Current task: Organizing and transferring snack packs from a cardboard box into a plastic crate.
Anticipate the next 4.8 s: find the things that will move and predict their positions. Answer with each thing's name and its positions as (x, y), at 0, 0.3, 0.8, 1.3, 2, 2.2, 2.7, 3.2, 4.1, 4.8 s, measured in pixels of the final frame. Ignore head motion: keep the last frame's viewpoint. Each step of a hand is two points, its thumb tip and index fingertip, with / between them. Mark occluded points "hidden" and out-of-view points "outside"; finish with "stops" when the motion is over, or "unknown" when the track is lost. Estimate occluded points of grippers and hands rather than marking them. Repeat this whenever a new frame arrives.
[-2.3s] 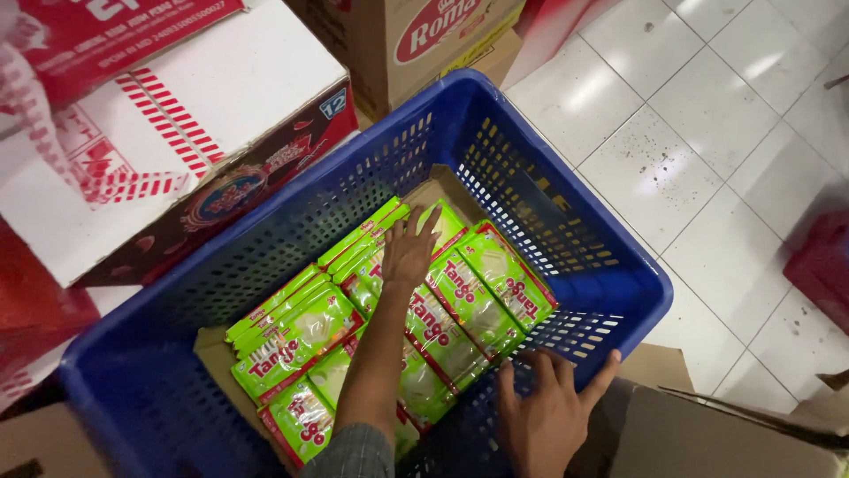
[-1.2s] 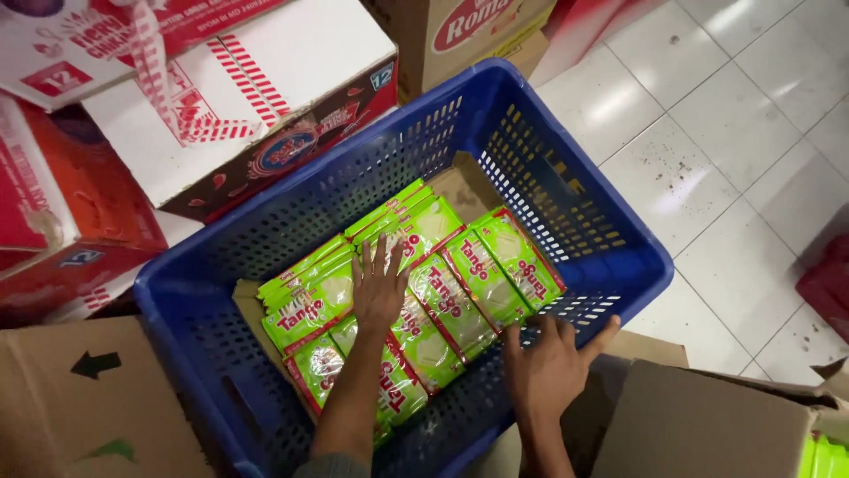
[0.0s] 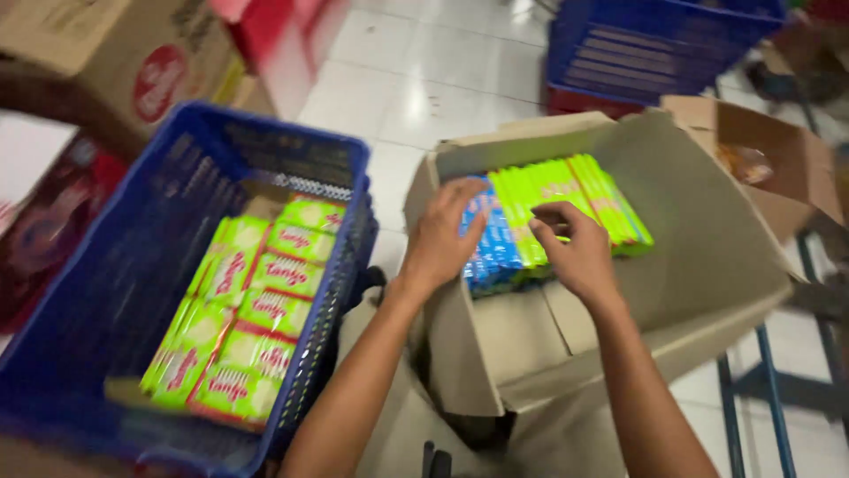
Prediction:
first bunch of green Tango wafer packs: (593, 199) (593, 199) (593, 199) (593, 199) (600, 200) (602, 203) (679, 242) (557, 230) (272, 289) (240, 323)
left hand: (482, 214)/(488, 185) (534, 257)/(538, 233) (520, 278)/(513, 242) (506, 286)/(499, 250) (517, 283)/(508, 250) (518, 282)/(510, 250) (527, 279)/(520, 256) (463, 218)/(451, 180) (231, 297)/(250, 330) (218, 300)/(197, 348)
right hand: (534, 223)/(537, 210) (636, 270)/(640, 264) (646, 232)/(655, 220) (617, 217)/(631, 214) (607, 232)/(636, 206) (610, 237)/(638, 208) (709, 231)/(764, 222) (649, 207)/(654, 178) (250, 281)/(265, 238) (272, 287)/(276, 280)

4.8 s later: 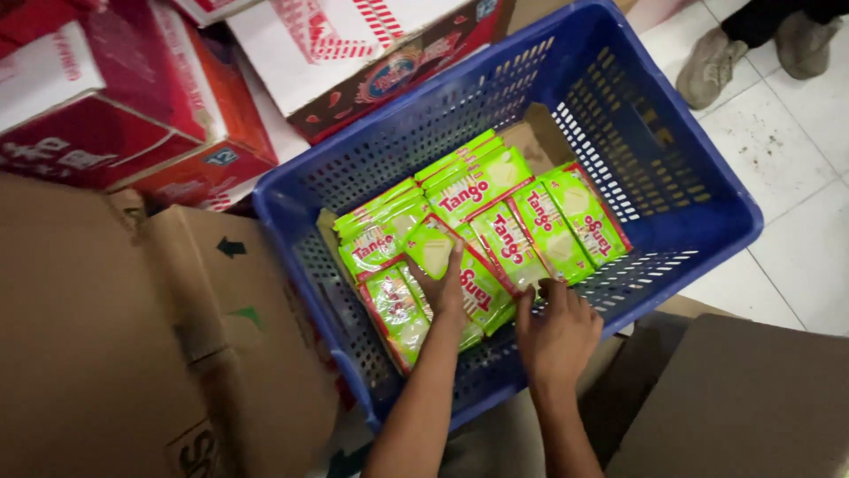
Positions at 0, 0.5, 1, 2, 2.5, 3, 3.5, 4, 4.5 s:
first bunch of green Tango wafer packs: (458, 272) (466, 222) (433, 178) (376, 208) (375, 203) (378, 177) stops
left hand: (465, 245)/(406, 255) (481, 230)/(446, 186) (425, 196)/(464, 141) (366, 235)/(401, 184) (410, 228)/(386, 187) (483, 243)/(447, 213) outside outside outside
right hand: (531, 293)/(541, 290) (534, 290)/(535, 288) (535, 291)/(535, 286) (537, 292)/(537, 290) (534, 289)/(535, 290) (540, 325)/(540, 298) outside outside outside

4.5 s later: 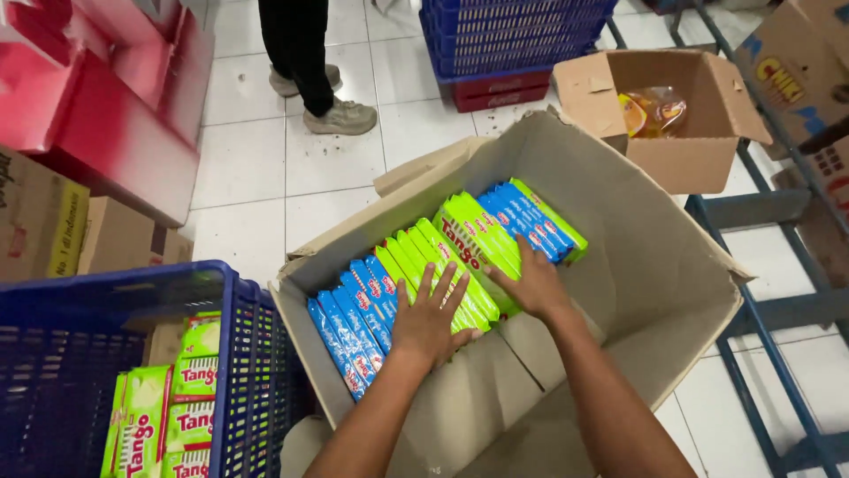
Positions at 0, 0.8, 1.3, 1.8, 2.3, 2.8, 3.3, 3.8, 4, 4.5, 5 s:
second bunch of green Tango wafer packs: (480, 242) (487, 249) (501, 234) (512, 219) (515, 220) (510, 223) (436, 330) (191, 438) (145, 430) (97, 431) (66, 430)
left hand: (481, 331)/(466, 278) (450, 337)/(448, 291) (472, 356)/(475, 285) (461, 357)/(439, 276) (457, 353)/(457, 278) (480, 343)/(476, 274) (391, 365)/(372, 314) outside/(123, 439) outside (132, 441)/(23, 431) (62, 416)/(36, 380)
right hand: (487, 266)/(517, 238) (493, 275)/(522, 246) (507, 263)/(540, 233) (513, 257)/(551, 228) (516, 255)/(554, 228) (512, 258)/(552, 234) (457, 368)/(471, 327) (214, 450)/(238, 367) (76, 444)/(108, 365) (58, 413)/(83, 374) (175, 440)/(181, 419)

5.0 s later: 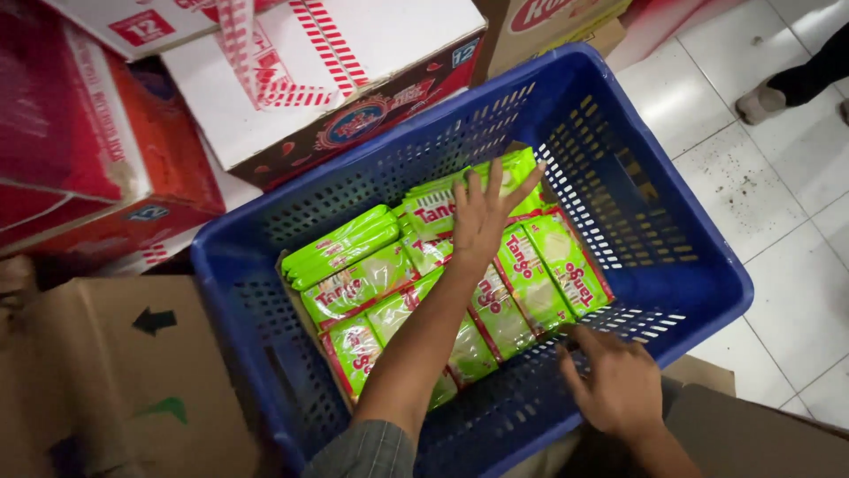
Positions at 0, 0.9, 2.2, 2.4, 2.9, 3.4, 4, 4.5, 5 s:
second bunch of green Tango wafer packs: (471, 199) (463, 241) (449, 190) (447, 188) (439, 196) stops
left hand: (487, 191)/(540, 167) (506, 273)/(493, 214) (437, 219)/(477, 179) (428, 233)/(463, 186) (393, 255)/(432, 205) (499, 278)/(487, 267) outside outside outside
right hand: (560, 353)/(567, 335) (567, 351)/(569, 339) (574, 351)/(574, 337) (573, 350)/(573, 336) (569, 354)/(571, 342) outside/(557, 445) outside outside outside

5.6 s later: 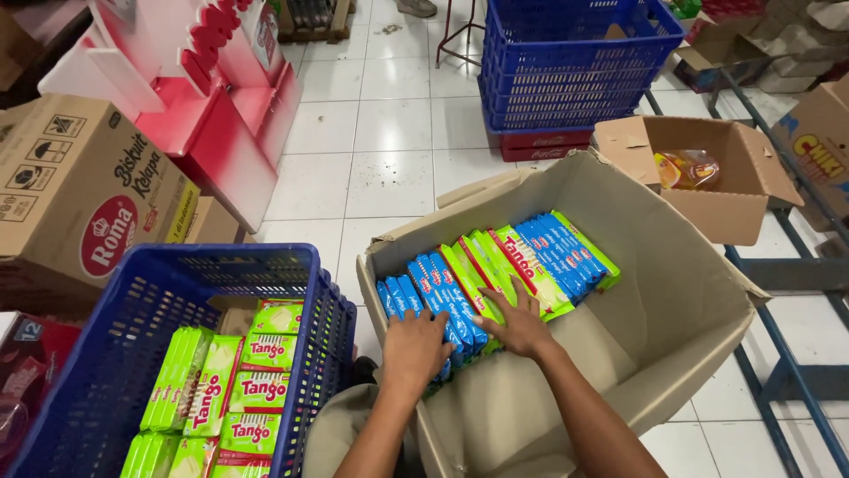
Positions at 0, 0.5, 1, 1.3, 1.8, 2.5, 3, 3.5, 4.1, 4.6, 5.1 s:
green Tango wafer pack: (467, 280) (467, 280) (467, 280) (469, 284) (470, 281) (443, 280) (392, 273) (401, 274) (300, 315) (225, 363) (147, 419)
small stack of green Tango wafer packs: (486, 271) (486, 271) (486, 271) (487, 275) (487, 271) (456, 276) (431, 275) (459, 288) (474, 274) (408, 285) (321, 349)
left hand: (450, 346)/(443, 317) (451, 345)/(445, 315) (451, 346)/(445, 316) (456, 347)/(442, 318) (458, 341)/(445, 316) (452, 294)/(419, 259) (430, 298)/(401, 275) (423, 291)/(410, 289) (292, 314)/(276, 310) (206, 365)/(194, 369) (150, 421)/(126, 425)
right hand: (473, 319)/(482, 291) (485, 322)/(496, 281) (481, 319)/(506, 305) (478, 325)/(502, 312) (486, 305)/(507, 296) (465, 327)/(485, 297) (430, 354)/(441, 318) (445, 336)/(456, 308) (467, 319)/(481, 288) (399, 340)/(413, 305) (324, 401)/(334, 367)

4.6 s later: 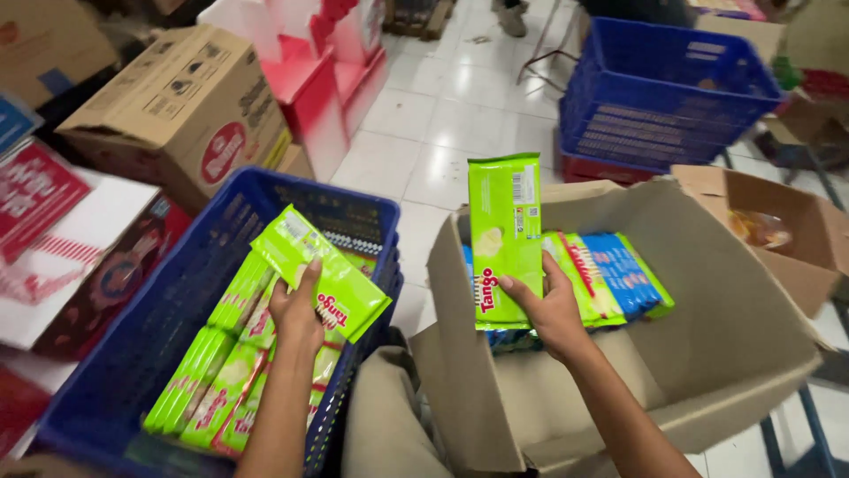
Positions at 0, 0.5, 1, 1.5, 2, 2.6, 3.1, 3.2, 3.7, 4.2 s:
green Tango wafer pack: (320, 272) (223, 308) (246, 373) (259, 374) (263, 376) (297, 364) (297, 372) (292, 380) (290, 391) (293, 390)
small stack of green Tango wafer packs: (505, 242) (399, 281) (414, 291) (419, 288) (420, 293) (419, 289) (418, 293) (417, 291) (415, 294) (405, 295)
left hand: (320, 262)/(302, 266) (237, 307)/(217, 305) (247, 369)/(205, 378) (265, 387)/(213, 364) (251, 391)/(281, 347) (263, 383)/(295, 352) (258, 387)/(291, 357) (287, 386)/(293, 369) (280, 390)/(254, 359) (285, 393)/(258, 358)
right hand: (499, 277)/(514, 254) (410, 320)/(421, 296) (423, 330)/(436, 302) (428, 330)/(440, 305) (428, 332)/(442, 306) (426, 329)/(438, 302) (427, 333)/(441, 305) (427, 331)/(440, 304) (427, 334)/(440, 308) (416, 331)/(428, 309)

